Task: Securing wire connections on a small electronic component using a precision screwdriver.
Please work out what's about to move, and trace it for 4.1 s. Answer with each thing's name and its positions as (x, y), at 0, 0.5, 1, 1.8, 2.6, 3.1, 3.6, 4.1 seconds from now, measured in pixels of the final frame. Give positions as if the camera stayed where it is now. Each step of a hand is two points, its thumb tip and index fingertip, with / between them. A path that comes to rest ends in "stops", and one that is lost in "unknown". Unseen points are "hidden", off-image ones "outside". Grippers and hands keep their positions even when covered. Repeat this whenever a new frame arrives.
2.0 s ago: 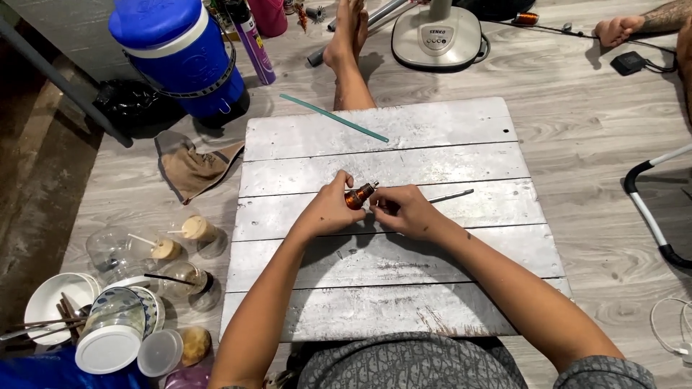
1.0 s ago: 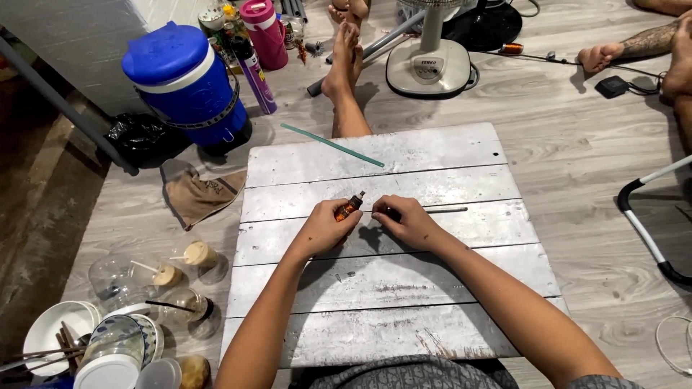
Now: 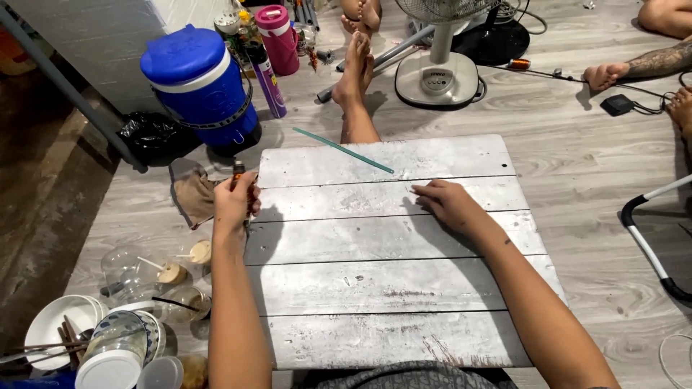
copper-wound motor armature: (239, 182) (258, 185) (360, 217) (376, 251) (364, 240) (361, 221) (377, 251) (364, 228)
thin metal rod wrapped with copper wire: (456, 210) (465, 208) (467, 198) stops
left hand: (251, 175)/(254, 185) (272, 180)/(273, 191) (376, 222)/(364, 231) (378, 266)/(363, 264) (374, 255)/(361, 256) (370, 235)/(358, 241) (382, 266)/(367, 268) (376, 243)/(358, 246)
right hand: (419, 202)/(411, 190) (441, 194)/(438, 185) (374, 233)/(373, 230) (378, 226)/(379, 225) (384, 232)/(382, 233) (379, 233)/(379, 230) (383, 226)/(383, 225) (382, 233)/(382, 232)

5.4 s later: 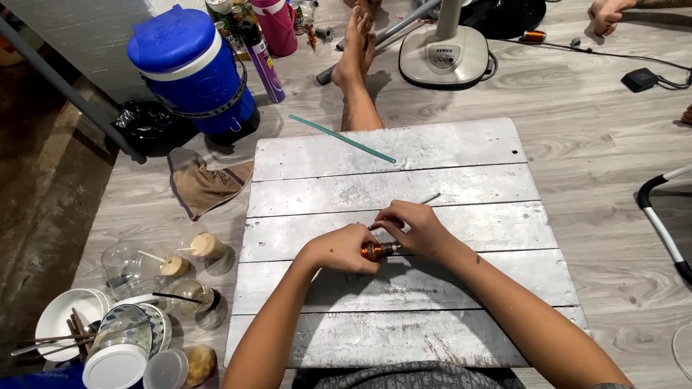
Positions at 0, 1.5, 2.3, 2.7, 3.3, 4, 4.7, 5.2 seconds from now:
copper-wound motor armature: (374, 251) (370, 231) (374, 240) (360, 210) (376, 242) (372, 246) (360, 218) (352, 209)
thin metal rod wrapped with copper wire: (426, 201) (426, 201) (426, 201) (426, 201) (426, 201) (426, 201) (426, 201) (375, 198)
left hand: (374, 268)/(358, 265) (367, 242)/(360, 245) (378, 251)/(361, 254) (366, 221)/(354, 222) (375, 256)/(362, 255) (376, 260)/(361, 261) (370, 231)/(363, 227) (368, 215)/(356, 222)
right hand: (379, 221)/(379, 219) (382, 225)/(382, 222) (386, 222)/(385, 221) (383, 224)/(380, 222) (382, 221)/(381, 218) (380, 222)/(378, 221) (381, 225)/(382, 223) (406, 228)/(377, 219)

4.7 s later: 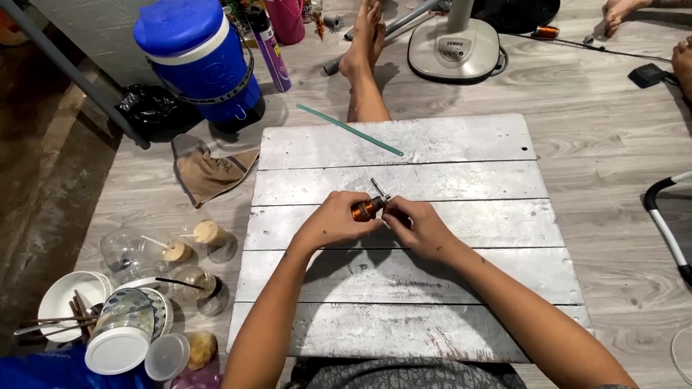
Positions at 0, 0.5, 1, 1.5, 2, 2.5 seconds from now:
copper-wound motor armature: (364, 211) (357, 202) (293, 171) (227, 182) (318, 189) (364, 211)
thin metal rod wrapped with copper wire: (382, 193) (383, 191) (412, 189) (463, 167) (490, 178) (491, 172)
left hand: (375, 224)/(367, 220) (373, 208)/(360, 214) (306, 163)/(306, 177) (222, 156)/(231, 169) (337, 188)/(331, 200) (381, 219)/(367, 226)
right hand: (386, 218)/(386, 216) (411, 222)/(381, 212) (416, 196)/(402, 185) (463, 172)/(471, 166) (468, 177)/(470, 167) (382, 223)/(384, 223)

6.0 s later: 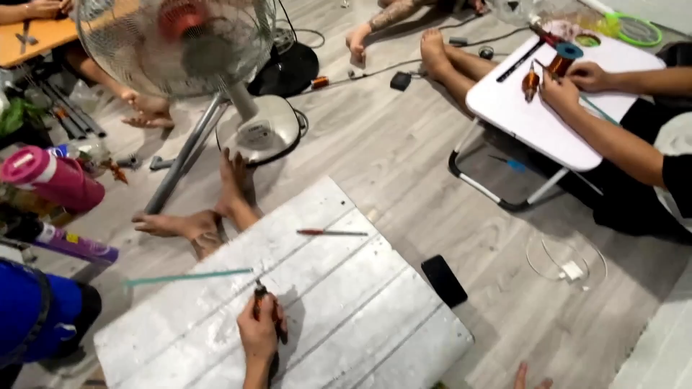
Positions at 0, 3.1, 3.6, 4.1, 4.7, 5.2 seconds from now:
copper-wound motor armature: (262, 306) (244, 241) (282, 227) (265, 262) (266, 320) (248, 308)
left hand: (268, 296)/(276, 303) (263, 220)/(271, 227) (285, 220)/(291, 234) (279, 255)/(278, 269) (281, 330)/(266, 339) (267, 312)/(258, 326)

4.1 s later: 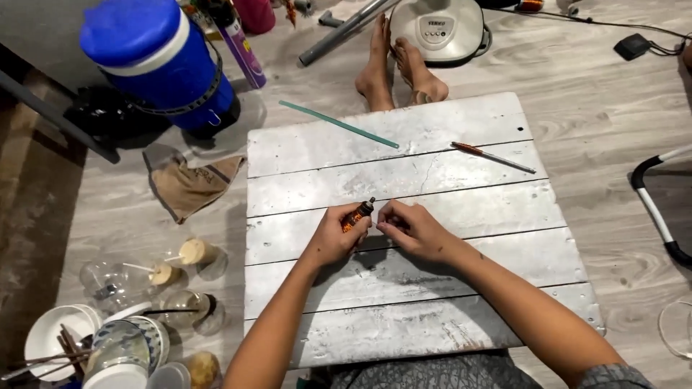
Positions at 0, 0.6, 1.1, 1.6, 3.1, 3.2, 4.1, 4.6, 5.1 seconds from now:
copper-wound motor armature: (354, 219) (336, 276) (318, 256) (324, 265) (344, 285) (341, 275) (322, 262) (345, 283) (321, 252)
left hand: (370, 218)/(364, 232) (347, 291)/(331, 294) (335, 266)/(324, 276) (344, 274)/(327, 284) (356, 304)/(341, 312) (356, 292)/(342, 303) (338, 271)/(325, 285) (355, 298)/(338, 304) (338, 261)/(333, 268)
right hand: (381, 228)/(380, 226) (344, 249)/(347, 248) (339, 259)/(336, 258) (341, 262)/(345, 260) (342, 254)/(342, 256) (342, 253)/(342, 253) (341, 258)/(338, 258) (346, 258)/(346, 259) (341, 256)/(339, 253)

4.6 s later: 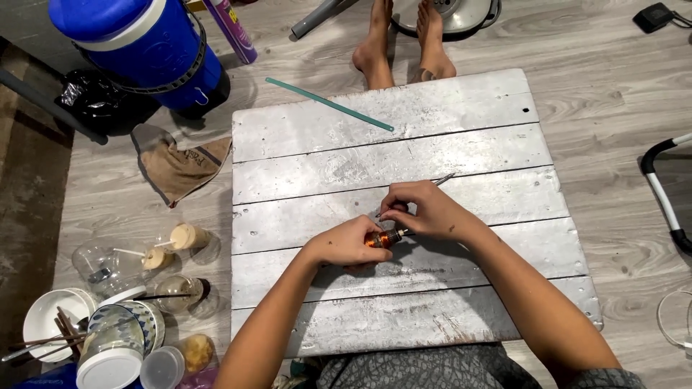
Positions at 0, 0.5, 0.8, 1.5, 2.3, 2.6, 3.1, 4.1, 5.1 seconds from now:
copper-wound motor armature: (379, 239) (361, 203) (355, 197) (290, 179) (228, 184) (237, 187) (334, 203) (359, 218) (360, 213)
thin metal rod wrapped with copper wire: (437, 183) (437, 183) (437, 183) (417, 166) (539, 162) (507, 167) (510, 175) stops
left hand: (388, 256)/(369, 258) (377, 215)/(371, 221) (368, 199)/(365, 212) (291, 155)/(300, 168) (221, 162)/(236, 169) (232, 160)/(245, 170) (353, 204)/(348, 217) (374, 229)/(355, 234) (377, 228)/(362, 233)
right hand: (386, 213)/(387, 214) (382, 210)/(380, 207) (382, 207)/(380, 203) (423, 165)/(419, 161) (535, 163)/(543, 164) (509, 169)/(516, 170) (372, 217)/(372, 214) (384, 226)/(384, 228) (386, 218)/(384, 215)

